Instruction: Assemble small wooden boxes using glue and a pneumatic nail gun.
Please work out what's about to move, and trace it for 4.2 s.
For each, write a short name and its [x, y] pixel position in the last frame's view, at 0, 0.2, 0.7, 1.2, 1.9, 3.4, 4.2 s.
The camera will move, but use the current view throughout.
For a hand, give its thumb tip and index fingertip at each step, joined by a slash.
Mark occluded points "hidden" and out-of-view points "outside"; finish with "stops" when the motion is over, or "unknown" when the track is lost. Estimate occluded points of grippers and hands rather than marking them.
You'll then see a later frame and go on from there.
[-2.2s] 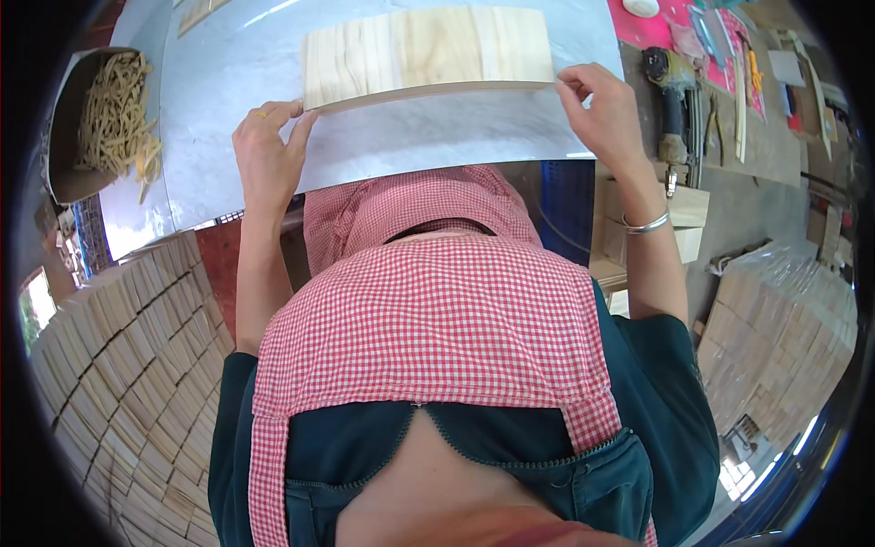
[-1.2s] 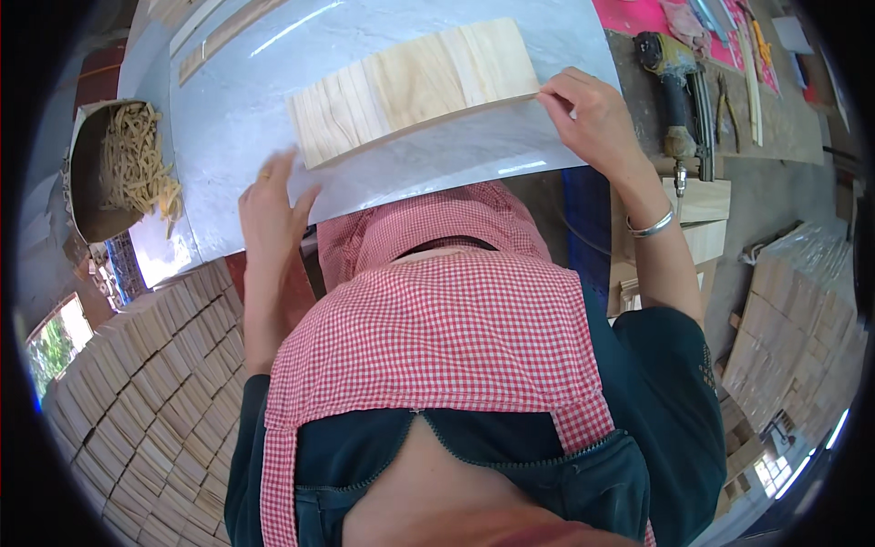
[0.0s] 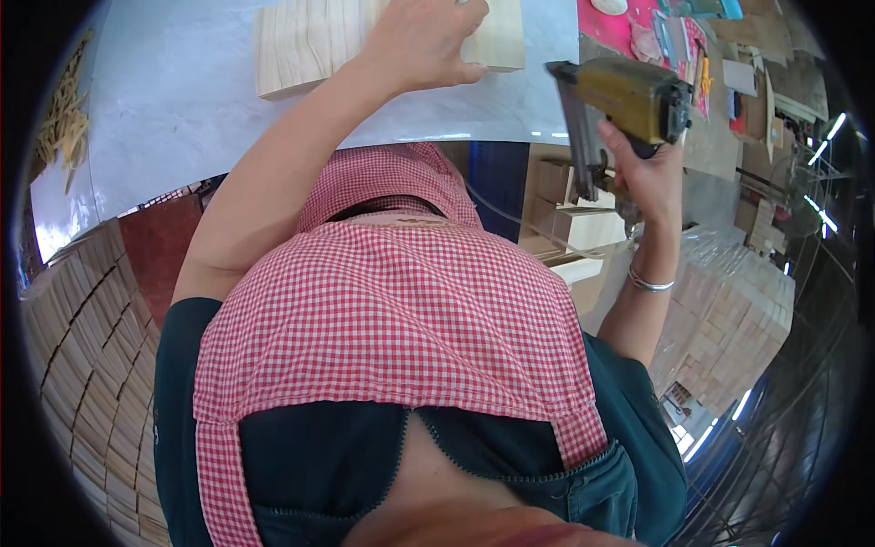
wooden box with bottom panel: [388, 38] [392, 37] [386, 38] [423, 29] [423, 27] [344, 21] [421, 36]
yellow pneumatic nail gun: [622, 112] [613, 111] [608, 102] [598, 90] [583, 80] [530, 89] [513, 144]
left hand: [477, 71]/[461, 34] [485, 77]/[465, 41] [482, 86]/[464, 40] [338, 96]/[332, 63] [366, 82]/[354, 46] [367, 170]/[332, 108] outside
right hand: [610, 123]/[618, 131] [593, 129]/[599, 138] [589, 125]/[598, 139] [577, 118]/[591, 129] [556, 111]/[571, 120] [506, 131]/[525, 101] [490, 191]/[517, 156]

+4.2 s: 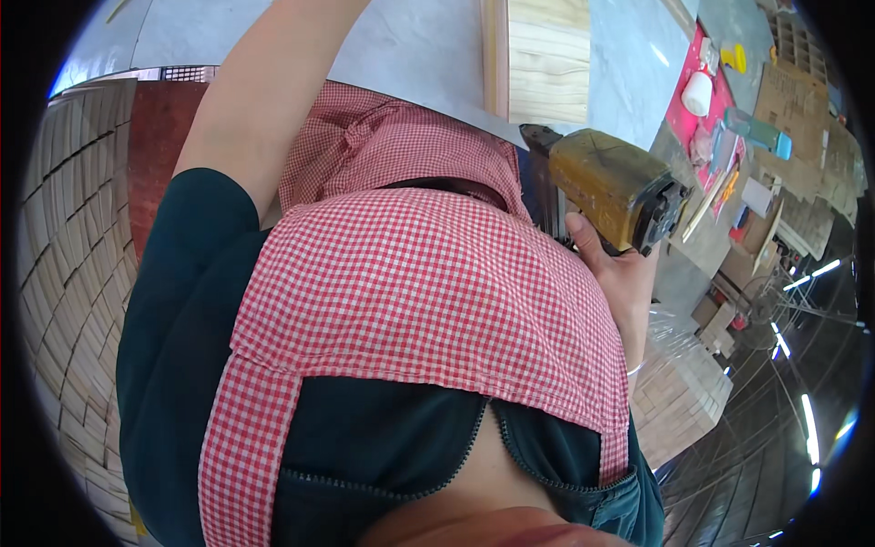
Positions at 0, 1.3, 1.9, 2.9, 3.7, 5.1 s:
wooden box with bottom panel: [539, 48] [534, 60] [574, 53] [528, 27] [559, 37] hidden
yellow pneumatic nail gun: [604, 189] [629, 188] [668, 208] [694, 168] [669, 149] [620, 121]
left hand: outside outside [565, 90]/[587, 57] [495, 84]/outside [511, 71]/[508, 0] unknown
right hand: [569, 217]/[594, 196] [592, 212]/[603, 205] [637, 214]/[635, 223] [657, 173]/[658, 181] [634, 159]/[636, 171] [588, 162]/[610, 141]

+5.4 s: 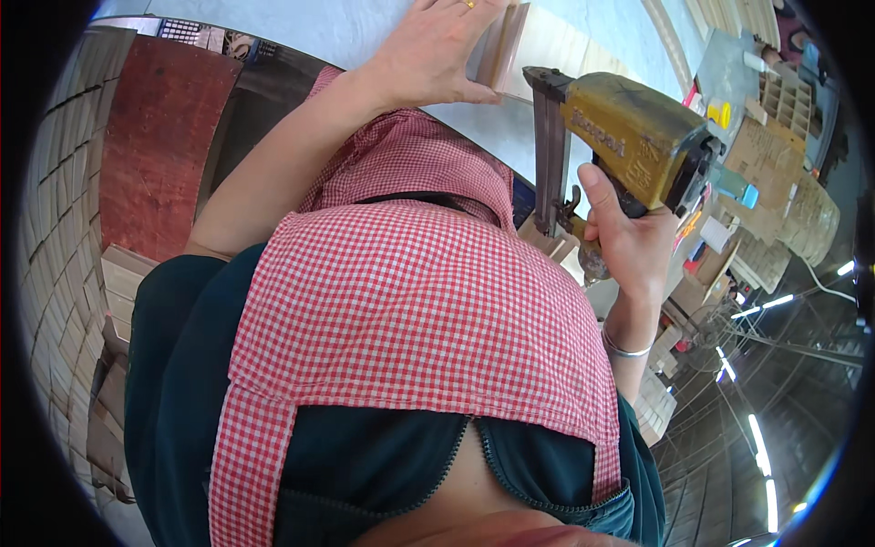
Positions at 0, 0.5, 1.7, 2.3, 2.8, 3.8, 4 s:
wooden box with bottom panel: [574, 57] [568, 44] [581, 86] [595, 84] [567, 52] [555, 49] [492, 39]
yellow pneumatic nail gun: [623, 144] [620, 117] [661, 215] [665, 235] stops
left hand: [498, 97]/outside [498, 97]/outside [453, 98]/[471, 86] [487, 65]/outside [474, 1]/outside outside outside
right hand: [578, 175]/[601, 159] [582, 152]/[603, 135] [648, 224]/[650, 229] [637, 175]/[648, 165] [635, 97]/[637, 88] [620, 94]/[619, 78] [589, 103]/[579, 96]

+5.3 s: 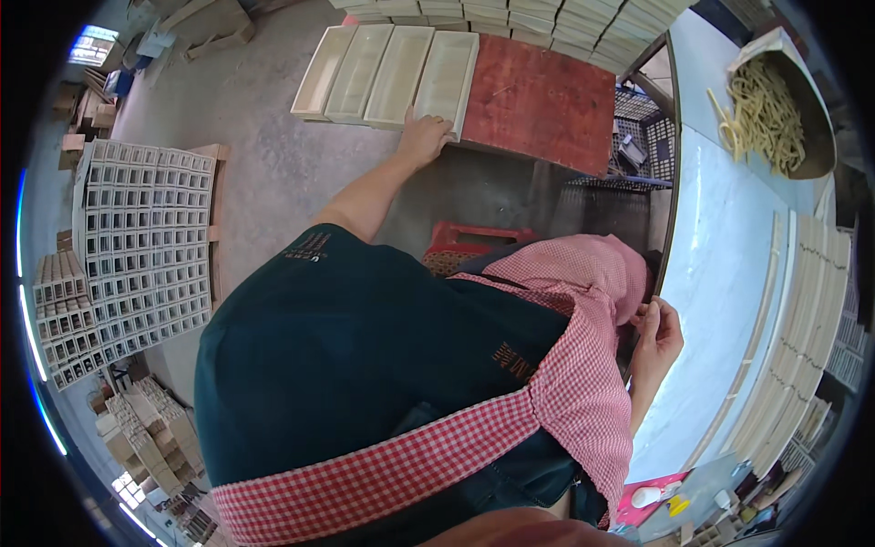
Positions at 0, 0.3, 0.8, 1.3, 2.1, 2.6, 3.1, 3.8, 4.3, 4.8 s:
wooden box with bottom panel: [446, 82] [449, 79] [528, 71] stops
folding wooden frame strip: [752, 349] [752, 349] [746, 371] [750, 354] [736, 397] [723, 353] [731, 333] [738, 327] [745, 315] [755, 286]
left hand: [448, 136]/[444, 132] [437, 136]/[433, 132] [474, 125]/[482, 98] [752, 235]/[778, 249] [718, 228]/[720, 223] [722, 249]/[729, 240] [712, 276]/[729, 258] [691, 272]/[728, 252] [684, 269]/[725, 249] [681, 274]/[721, 258]
right hand: [652, 304]/[648, 297] [635, 305]/[635, 297] [700, 417]/[712, 415] [686, 453]/[692, 450] [664, 440]/[673, 429] [673, 386]/[686, 380] [689, 340]/[693, 345] [691, 339]/[695, 345] [702, 323]/[714, 318] [732, 169]/[737, 166]

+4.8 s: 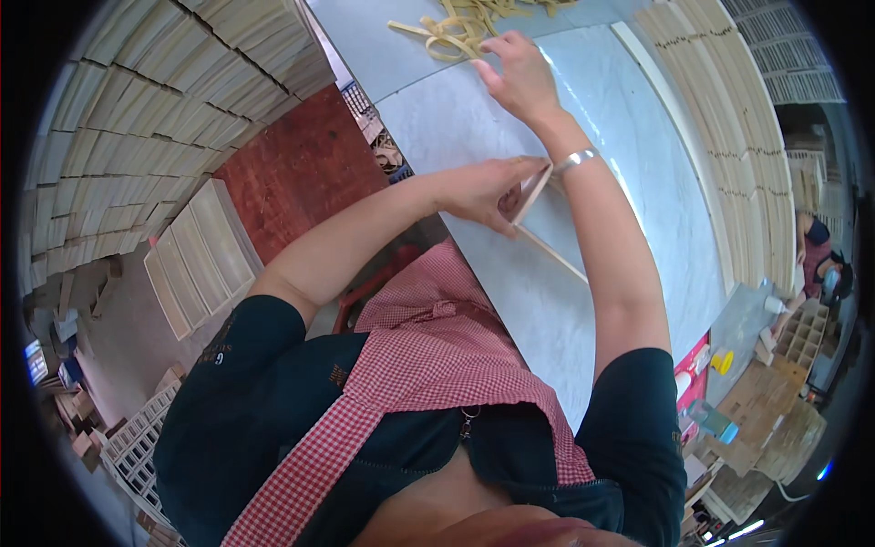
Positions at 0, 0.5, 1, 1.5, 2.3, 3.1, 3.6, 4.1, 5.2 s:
folding wooden frame strip: [563, 226] [575, 229] [582, 246] [582, 248] [581, 249] [574, 246] [573, 247] [583, 242] [582, 235]
tan rubber band: hidden hidden [614, 122] [627, 173] [537, 179] [566, 268] [555, 271] [564, 256] [563, 249]
left hand: [506, 232]/[545, 167] [505, 232]/[546, 162] [502, 236]/[544, 165] [501, 235]/[538, 165] [499, 234]/[536, 165] [490, 222]/[531, 156] [485, 222]/[529, 156] [502, 202]/[515, 167] [499, 171]/[534, 145]
right hand: [483, 67]/[487, 56] [549, 13]/outside [640, 159]/[642, 164] [658, 195]/[662, 202] [537, 184]/[547, 188] [590, 328]/[593, 321] [624, 310]/[643, 281] [618, 309]/[638, 286] [619, 310]/[633, 289]

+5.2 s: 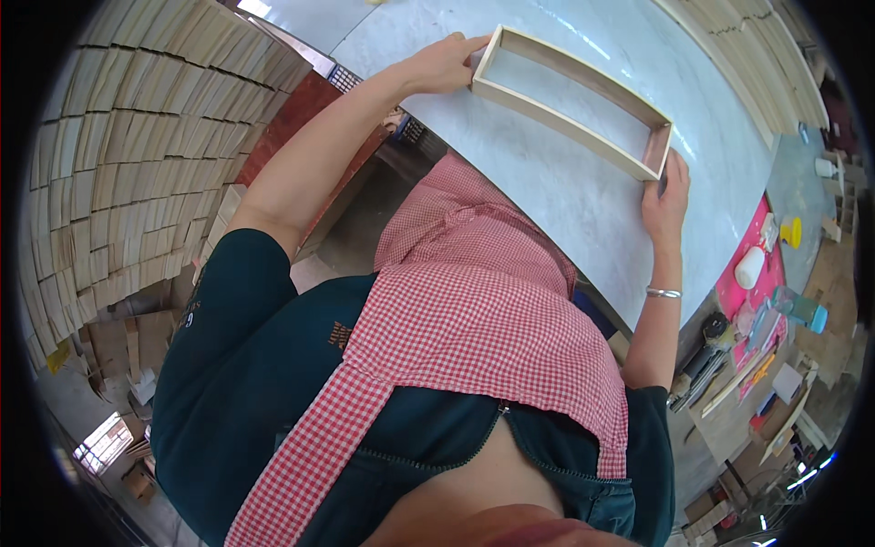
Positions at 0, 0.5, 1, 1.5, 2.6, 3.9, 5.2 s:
folding wooden frame strip: [574, 103] [603, 113] [591, 127] [591, 126] [583, 132] [601, 151] [575, 128]
tan rubber band: [561, 123] [585, 138] [577, 146] [578, 145] [565, 153] [589, 178] [559, 153]
left hand: [466, 70]/[488, 36] [495, 59]/[494, 67] [509, 71]/[500, 85] [508, 77]/[499, 90] [489, 87]/[494, 72] [544, 81]/[534, 94] [474, 58]/[464, 83]
right hand: [652, 178]/[658, 150] [712, 159]/[689, 169] [694, 161]/[675, 185] [695, 163]/[676, 185] [649, 215]/[661, 200] [705, 169]/[685, 203] [712, 374]/[708, 375]

